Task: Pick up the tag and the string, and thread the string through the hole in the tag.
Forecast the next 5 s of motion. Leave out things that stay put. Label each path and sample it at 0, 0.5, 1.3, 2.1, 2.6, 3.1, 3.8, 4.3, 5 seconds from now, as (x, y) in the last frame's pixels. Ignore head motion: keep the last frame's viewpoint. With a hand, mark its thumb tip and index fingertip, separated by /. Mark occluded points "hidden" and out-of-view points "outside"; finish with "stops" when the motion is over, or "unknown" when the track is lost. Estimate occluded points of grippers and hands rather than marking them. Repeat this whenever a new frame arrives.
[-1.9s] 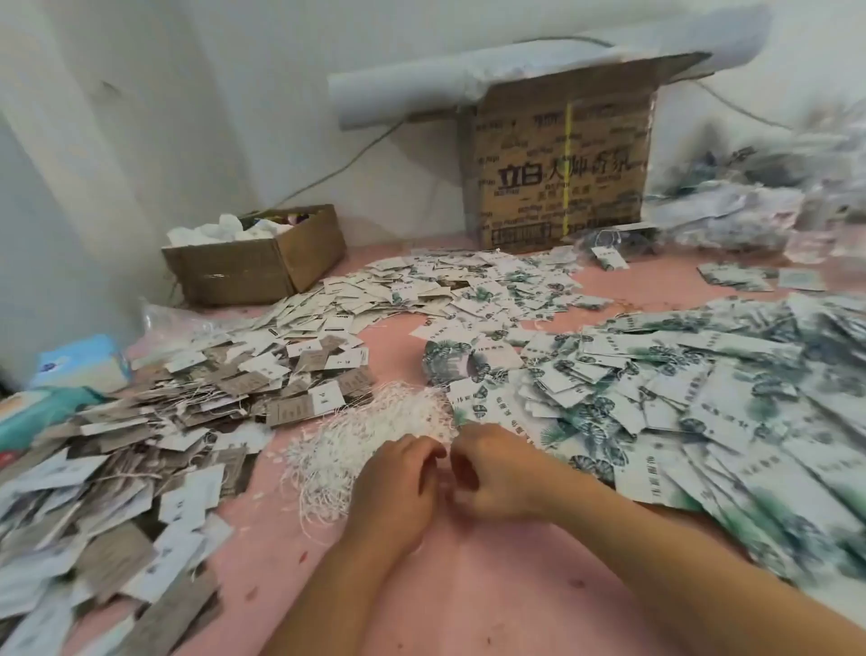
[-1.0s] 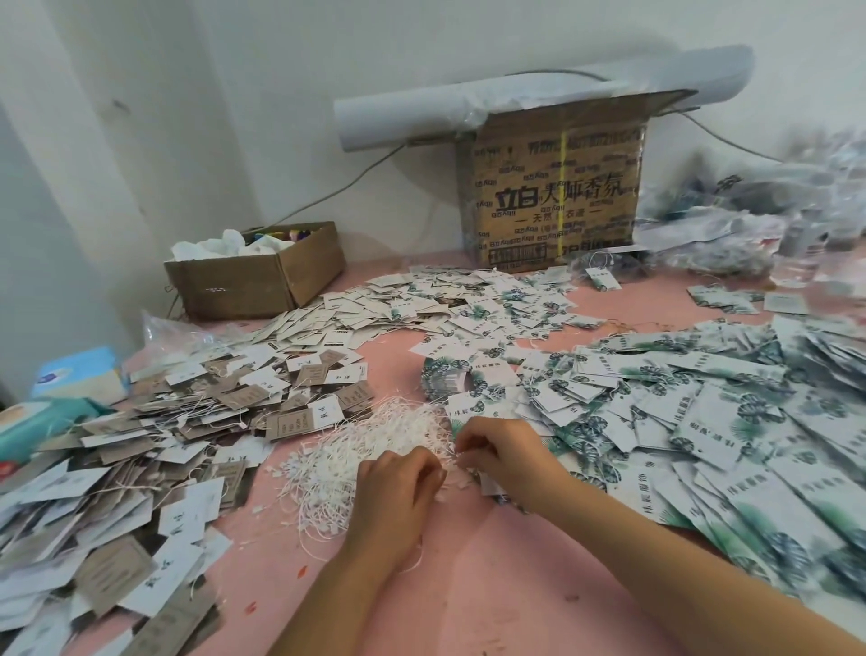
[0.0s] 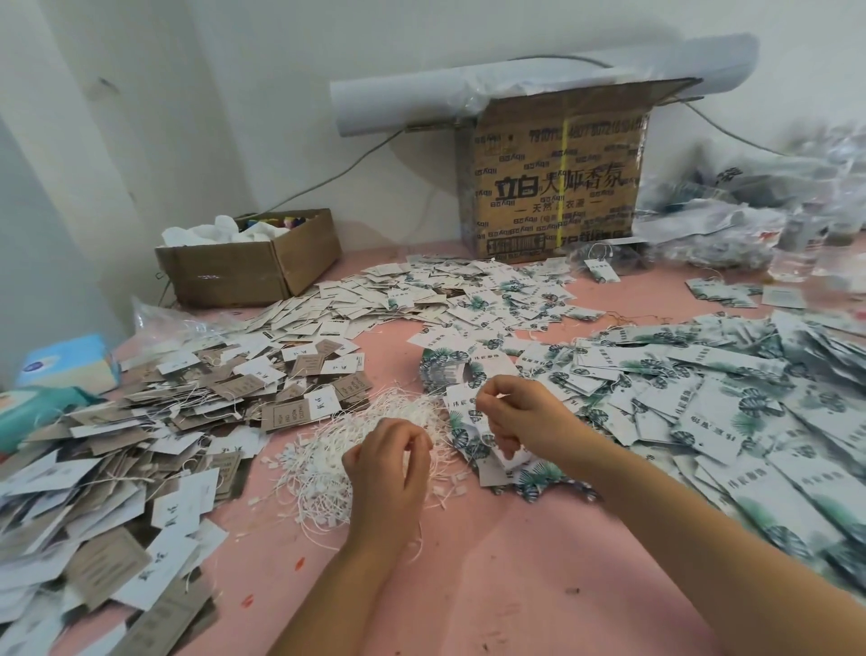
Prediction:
white tag string: (453, 418) (468, 397) (475, 344) (463, 354) hidden hidden hidden (460, 358) (451, 342)
white leaf-print tag: hidden hidden hidden (416, 341) (416, 361) (415, 364) (429, 364) (440, 363) (443, 365)
white leaf-print tag: hidden hidden hidden hidden hidden (461, 376) (480, 315) (440, 354) (441, 359)
left hand: (419, 433)/(432, 449) (416, 436)/(425, 456) (459, 376)/(461, 390) (423, 343)/(418, 329) (416, 364)/(420, 350) (418, 368)/(422, 355) (431, 367)/(410, 343) (433, 355)/(401, 325) (453, 356)/(453, 338)
right hand: (475, 400)/(481, 414) (517, 374)/(512, 369) (490, 310)/(488, 305) (434, 342)/(450, 353) (476, 361)/(506, 361) (471, 366)/(507, 362) (478, 310)/(499, 323) (439, 349)/(467, 359) (465, 350)/(436, 330)

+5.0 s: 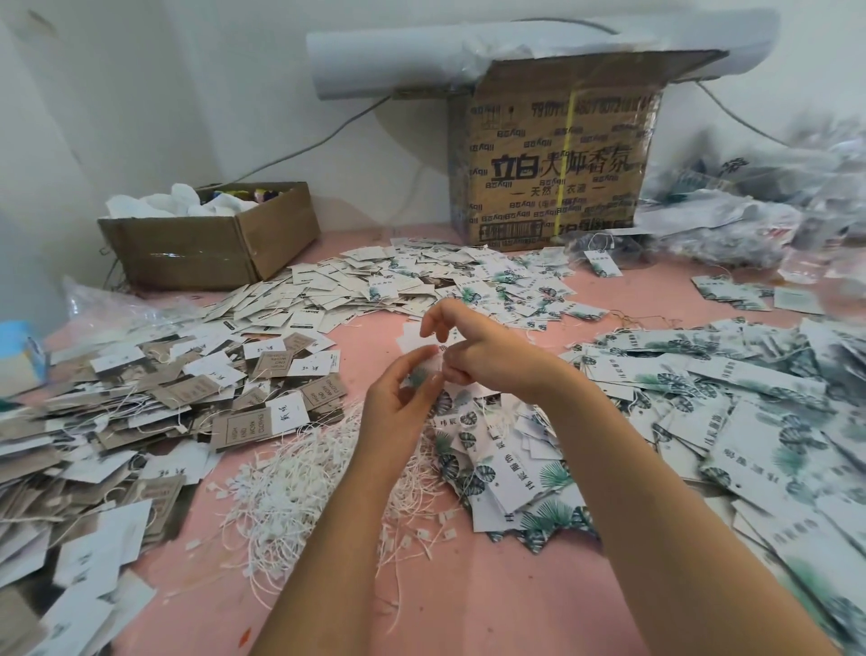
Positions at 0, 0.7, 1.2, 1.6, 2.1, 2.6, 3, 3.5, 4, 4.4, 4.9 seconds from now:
white tag string: (442, 350) (443, 364) (455, 330) (448, 325) (433, 329) (429, 325) (425, 325) (411, 344) (434, 348) (444, 346) (448, 347)
white leaf-print tag: (433, 379) (439, 382) (444, 383) (438, 382) (440, 381) (441, 381) (439, 380) (428, 381) (412, 390) (411, 388) (435, 401)
white leaf-print tag: (430, 372) (439, 378) (443, 377) (434, 372) (436, 374) (438, 374) (442, 376) (431, 379) (414, 390) (414, 388) (451, 398)
left hand: (445, 370)/(445, 346) (443, 370)/(449, 374) (451, 386)/(451, 362) (443, 371)/(395, 315) (438, 358)/(430, 344) (443, 355)/(427, 321) (416, 341)/(424, 319) (405, 343)/(408, 344) (369, 340)/(369, 340) (384, 344)/(380, 332) (411, 351)/(411, 342)
right hand: (459, 360)/(425, 336) (441, 365)/(436, 363) (455, 318)/(449, 324) (446, 313)/(440, 316) (430, 326)/(430, 329) (428, 320)/(428, 321) (427, 319)/(428, 321) (406, 345)/(413, 347) (467, 334)/(476, 351) (502, 337)/(494, 332) (478, 324)/(477, 323)

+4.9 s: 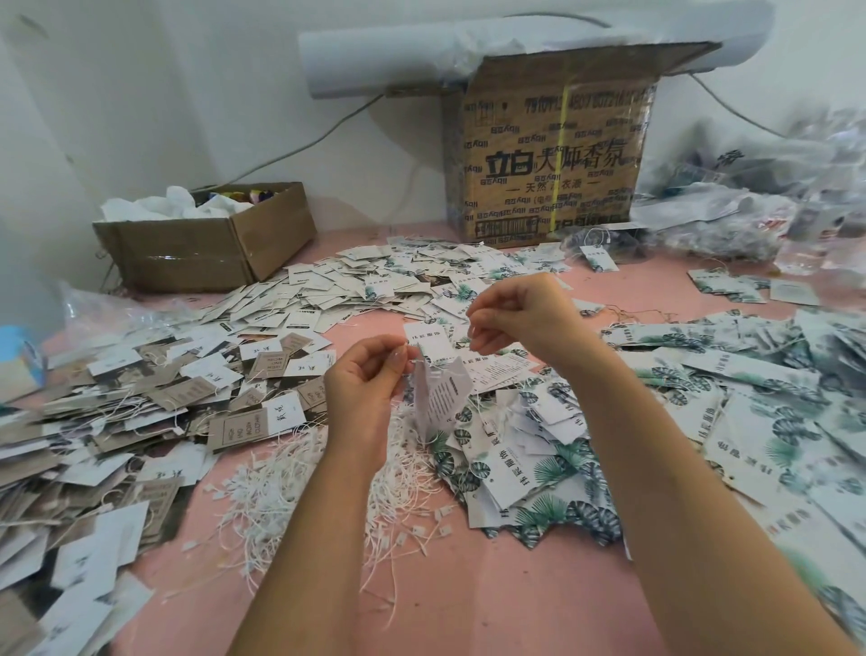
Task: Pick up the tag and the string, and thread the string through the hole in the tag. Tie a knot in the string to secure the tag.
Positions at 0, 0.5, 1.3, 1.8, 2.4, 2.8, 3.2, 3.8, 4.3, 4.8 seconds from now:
white tag string: (441, 345) (428, 332) (427, 332) (434, 341) (419, 329) (430, 333) (431, 342) (531, 381) (534, 395) hidden
white leaf-print tag: (429, 399) (427, 399) (432, 397) (435, 398) (429, 400) (428, 384) (430, 384) (548, 422) (551, 456) (530, 481)
white leaf-print tag: (445, 395) (436, 396) (439, 394) (442, 395) (429, 399) (427, 383) (432, 383) (550, 422) (554, 456) hidden
white tag with small black text: (495, 372) (495, 372) (495, 372) (495, 372) (495, 372) (495, 372) (495, 372) (495, 372) (495, 372) (477, 379)
left hand: (404, 349)/(405, 340) (425, 330)/(430, 330) (425, 332)/(431, 334) (434, 341)/(436, 339) (429, 321)/(405, 329) (434, 356)/(421, 321) (415, 343)/(402, 314) (443, 372)/(442, 352) (442, 377)/(448, 368) (443, 381)/(449, 373)
right hand: (471, 322)/(469, 321) (434, 332)/(425, 327) (430, 330)/(418, 315) (431, 339)/(433, 334) (419, 312)/(424, 323) (431, 290)/(432, 291) (440, 335)/(427, 346) (540, 383)/(504, 384) (525, 367)/(522, 373) (487, 379)/(472, 372)

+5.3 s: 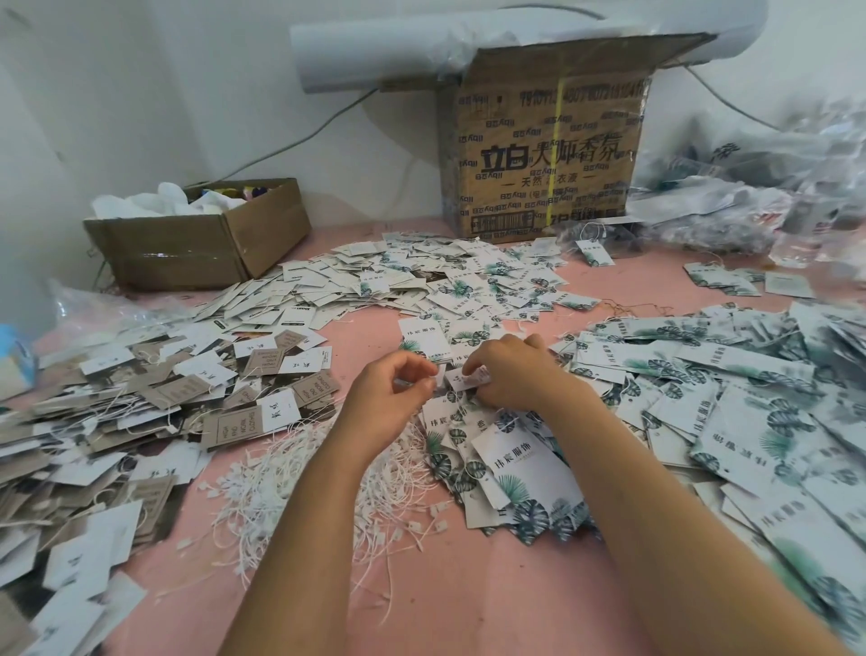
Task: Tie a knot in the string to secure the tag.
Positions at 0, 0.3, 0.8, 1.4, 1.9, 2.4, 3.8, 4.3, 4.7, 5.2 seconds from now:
white tag string: hidden hidden (413, 430) (402, 397) (425, 364) (433, 361) (435, 347) (434, 340) (434, 328) hidden
white leaf-print tag: (424, 337) (424, 337) (424, 337) (424, 337) (424, 337) (424, 337) (429, 334) (426, 328) (421, 319) (406, 322)
left hand: (436, 378)/(442, 370) (431, 449)/(435, 434) (416, 440)/(413, 431) (406, 381)/(404, 391) (416, 374)/(422, 382) (411, 357)/(423, 354) (415, 355)/(405, 338) (417, 355)/(407, 337) (405, 329)/(395, 312) (395, 333)/(386, 311)
right hand: (475, 386)/(458, 368) (468, 374)/(444, 369) (438, 395)/(422, 396) (398, 404)/(407, 407) (443, 317)/(441, 339) (464, 365)/(439, 346) (427, 345)/(461, 338) (429, 338)/(463, 338) (420, 321)/(445, 340) (482, 354)/(479, 349)

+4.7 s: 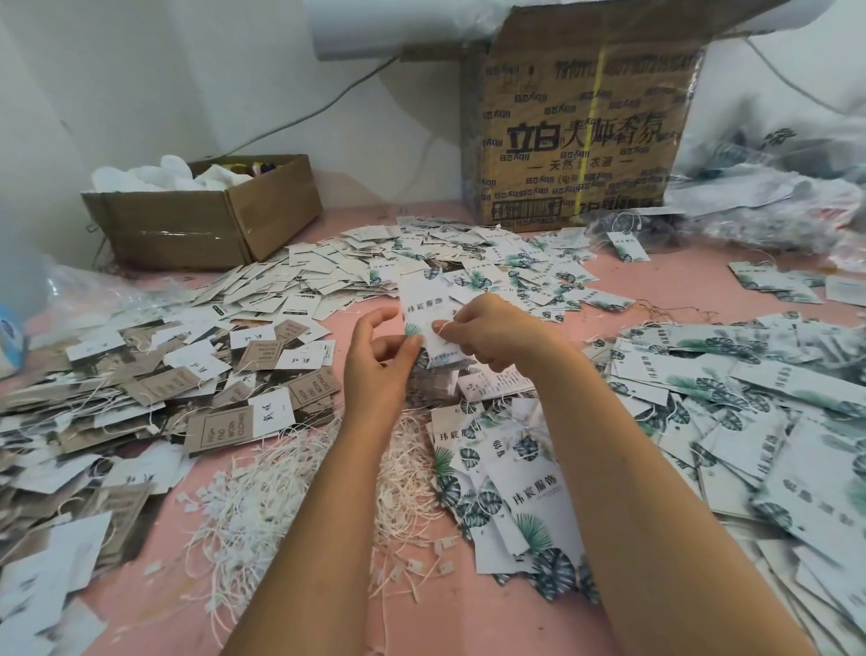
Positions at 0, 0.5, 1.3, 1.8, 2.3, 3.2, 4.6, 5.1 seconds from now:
white tag string: (448, 329) hidden hidden hidden hidden (470, 333) (464, 297) (469, 297)
white leaf-print tag: (433, 319) (416, 321) (427, 334) (433, 334) (432, 331) (442, 340) (434, 349) (421, 353)
white leaf-print tag: hidden hidden (489, 384) (490, 381) (504, 354) (446, 333) (438, 345) (422, 350)
left hand: (415, 329)/(404, 309) (403, 332)/(394, 307) (410, 343)/(400, 313) (420, 347)/(405, 313) (419, 347)/(410, 327) (429, 341)/(433, 337) (416, 345)/(423, 319) (407, 346)/(419, 326)
right hand: (432, 320)/(460, 343) (500, 358)/(496, 352) (476, 361)/(507, 362) (487, 368)/(511, 367) (500, 347)/(518, 351) (445, 330)/(485, 347) (462, 301)/(455, 277) (494, 311)/(470, 293)

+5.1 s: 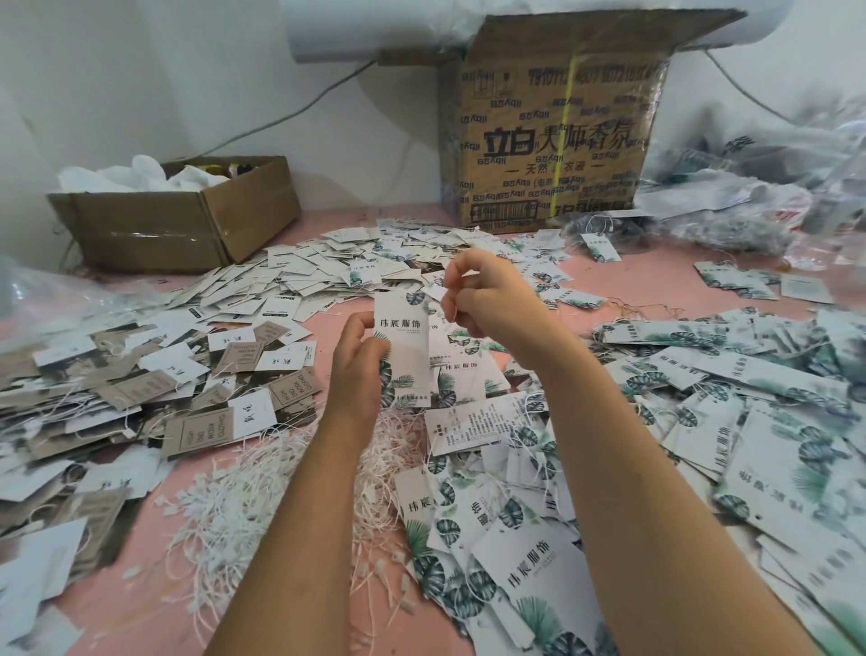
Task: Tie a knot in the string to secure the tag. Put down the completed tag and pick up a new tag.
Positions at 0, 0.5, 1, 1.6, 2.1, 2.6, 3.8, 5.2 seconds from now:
white tag string: (448, 295) (434, 311) (429, 302) (432, 300) (422, 298) (406, 315) (425, 320) (426, 321)
white leaf-print tag: (402, 350) (409, 351) (406, 349) (422, 353) (421, 351) (423, 360) (391, 374) (421, 371)
white leaf-print tag: (403, 348) (410, 348) (408, 346) (424, 350) (424, 348) (429, 359) (395, 371) (429, 373)
left hand: (388, 344)/(399, 325) (392, 322)/(403, 320) (388, 323)/(404, 313) (411, 317)/(419, 299) (397, 312)/(410, 299) (406, 322)/(405, 311) (353, 307)/(355, 307) (425, 302)/(410, 296)
right hand: (473, 309)/(449, 291) (437, 321)/(430, 310) (431, 301)/(430, 308) (434, 294)/(431, 301) (423, 294)/(422, 304) (403, 313)/(406, 316) (480, 305)/(485, 317) (420, 300)/(423, 301)

